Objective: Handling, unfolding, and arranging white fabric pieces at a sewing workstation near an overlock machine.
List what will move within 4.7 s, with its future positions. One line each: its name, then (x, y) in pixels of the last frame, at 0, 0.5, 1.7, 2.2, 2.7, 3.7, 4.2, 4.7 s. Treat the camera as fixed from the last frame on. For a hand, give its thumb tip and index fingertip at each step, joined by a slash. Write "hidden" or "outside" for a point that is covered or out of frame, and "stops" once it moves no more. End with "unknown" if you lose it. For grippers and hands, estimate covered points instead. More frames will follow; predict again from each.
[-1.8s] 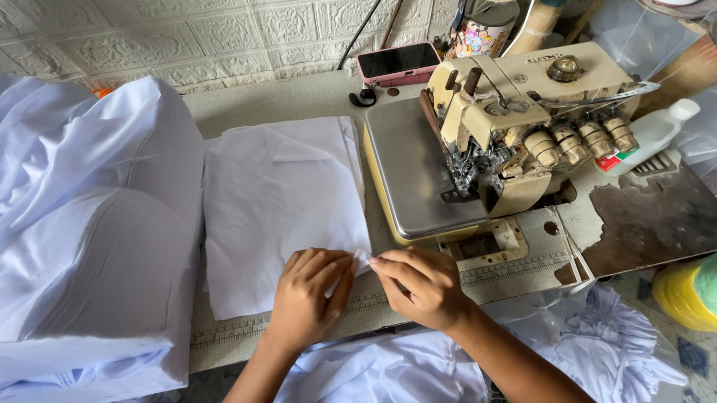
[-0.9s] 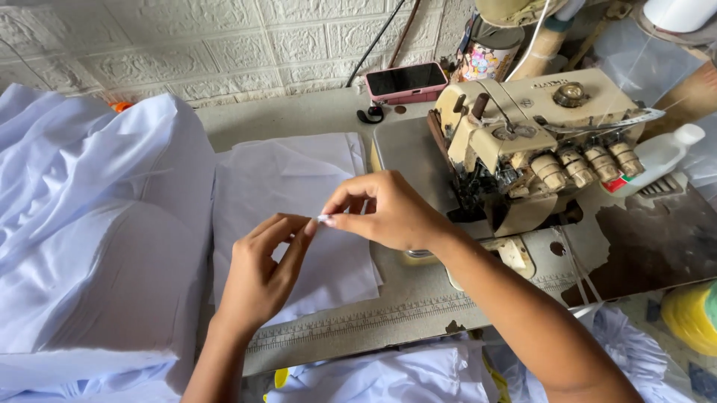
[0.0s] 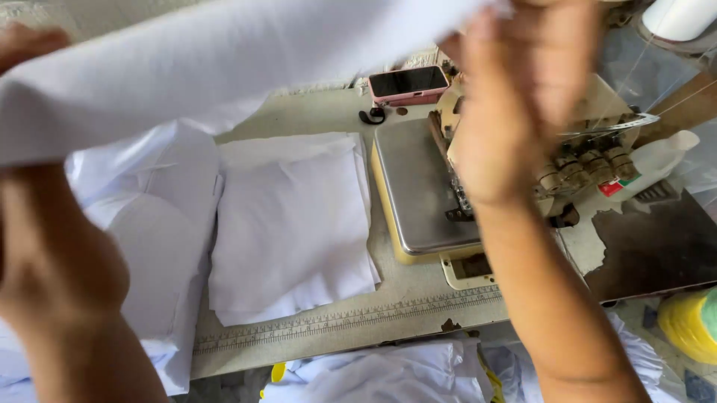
white fabric piece: (247, 62) (383, 294) (408, 291) (440, 304) (447, 296) (427, 280) (495, 289) (420, 301)
left hand: (45, 116)/(72, 69) (271, 249)/(259, 283) (451, 246)/(414, 193) (437, 341)/(413, 327) (426, 340)/(435, 343) (430, 327)/(433, 310) (453, 276)/(456, 255) (396, 260)/(405, 261)
right hand: (480, 15)/outside (533, 222)/(541, 206) (468, 335)/(465, 332) (479, 353)/(475, 351) (491, 333)/(490, 342) (492, 254)/(467, 243) (544, 252)/(533, 261) unknown

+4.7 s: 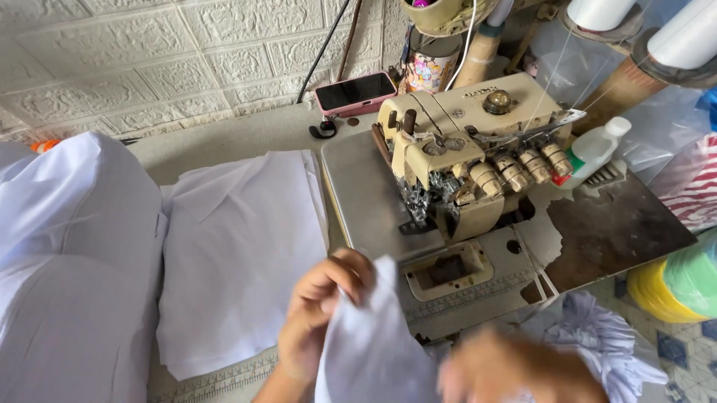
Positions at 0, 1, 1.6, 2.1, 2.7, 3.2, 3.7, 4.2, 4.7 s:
white fabric piece: (370, 347) (373, 364) (381, 314) (365, 313) (378, 316) (411, 328) (400, 302) (361, 219) (438, 300)
left hand: (340, 307)/(352, 304) (321, 353)/(332, 356) (341, 269)/(333, 239) (421, 268)/(412, 228) (385, 275)/(345, 229) (373, 386)/(388, 356) (375, 379)/(396, 339) (365, 273)/(356, 285) (422, 373)/(434, 347)

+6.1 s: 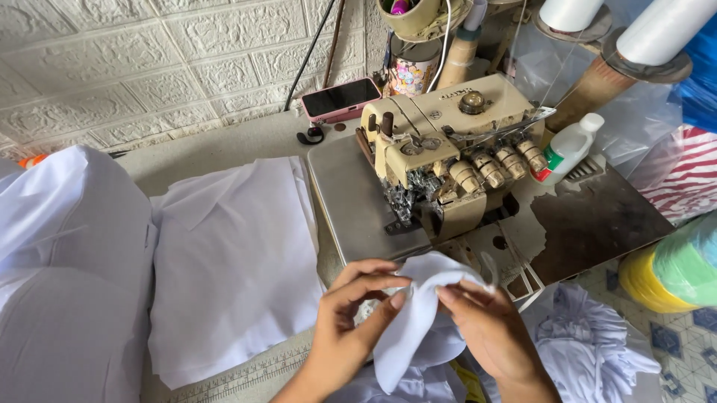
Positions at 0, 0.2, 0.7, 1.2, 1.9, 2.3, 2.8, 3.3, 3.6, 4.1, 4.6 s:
white fabric piece: (420, 308) (422, 298) (427, 309) (393, 324) (340, 257) (349, 243) (351, 237) (342, 237) (341, 238) (365, 298) (380, 310)
left hand: (404, 303)/(411, 285) (419, 328)/(415, 317) (419, 351)/(410, 352) (301, 287)/(303, 294) (378, 237)/(373, 221) (410, 265)/(387, 203) (420, 258)/(387, 186) (315, 227)/(306, 207) (302, 223)/(299, 243) (400, 254)/(383, 263) (334, 301)/(345, 302)
right hand: (451, 300)/(453, 279) (444, 283)/(437, 286) (434, 307)/(420, 291) (459, 355)/(436, 311) (420, 284)/(410, 283) (422, 284)/(413, 291) (424, 277)/(422, 283) (462, 257)/(454, 280) (419, 255)/(410, 272) (479, 364)/(405, 351) outside/(470, 369)

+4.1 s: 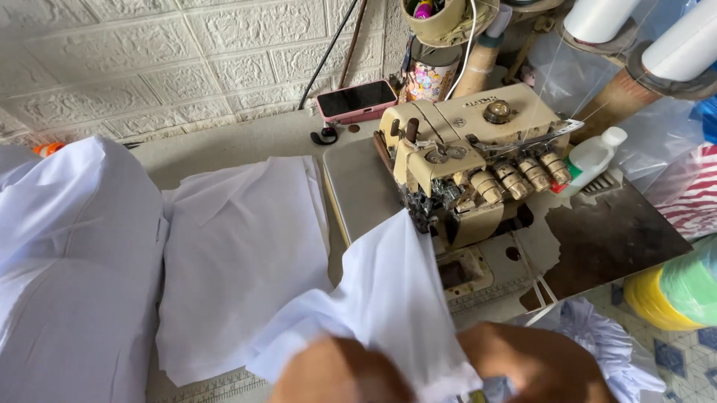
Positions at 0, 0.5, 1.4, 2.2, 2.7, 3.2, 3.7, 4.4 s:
white fabric piece: (375, 308) (397, 313) (390, 288) (386, 292) (371, 261) (377, 337) outside outside
left hand: (413, 264)/(394, 272) (342, 309)/(353, 310) (322, 302)/(337, 308) (326, 353)/(321, 340) (338, 341)/(331, 333) (341, 396)/(361, 371) (291, 366)/(294, 344) (285, 310)/(291, 316)
right hand: (500, 390)/(417, 368) outside/(485, 390) (479, 342)/(417, 330) (477, 372)/(453, 373) (420, 315)/(419, 309) (419, 310)/(416, 302) (426, 347)/(466, 359) (339, 322)/(323, 310)

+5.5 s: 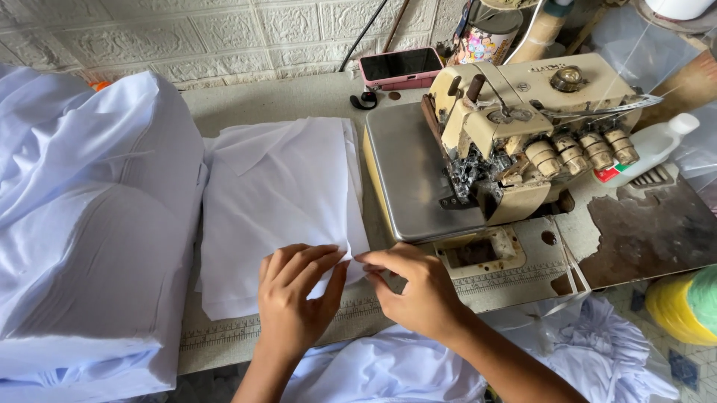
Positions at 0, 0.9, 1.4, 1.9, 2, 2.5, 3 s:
white fabric piece: (280, 213) (281, 213) (278, 213) (283, 213) (283, 213) (281, 212) (275, 199)
left hand: (343, 263)/(344, 257) (344, 268)/(350, 265) (336, 268)/(341, 263) (356, 277)/(362, 260) (356, 284)/(365, 262) (352, 274)/(362, 261) (297, 237)/(306, 223)
right hand: (371, 270)/(359, 259) (369, 268)/(365, 256) (371, 288)/(364, 266) (373, 274)/(370, 271) (371, 271)/(368, 268) (366, 271)/(374, 239) (389, 292)/(351, 261)

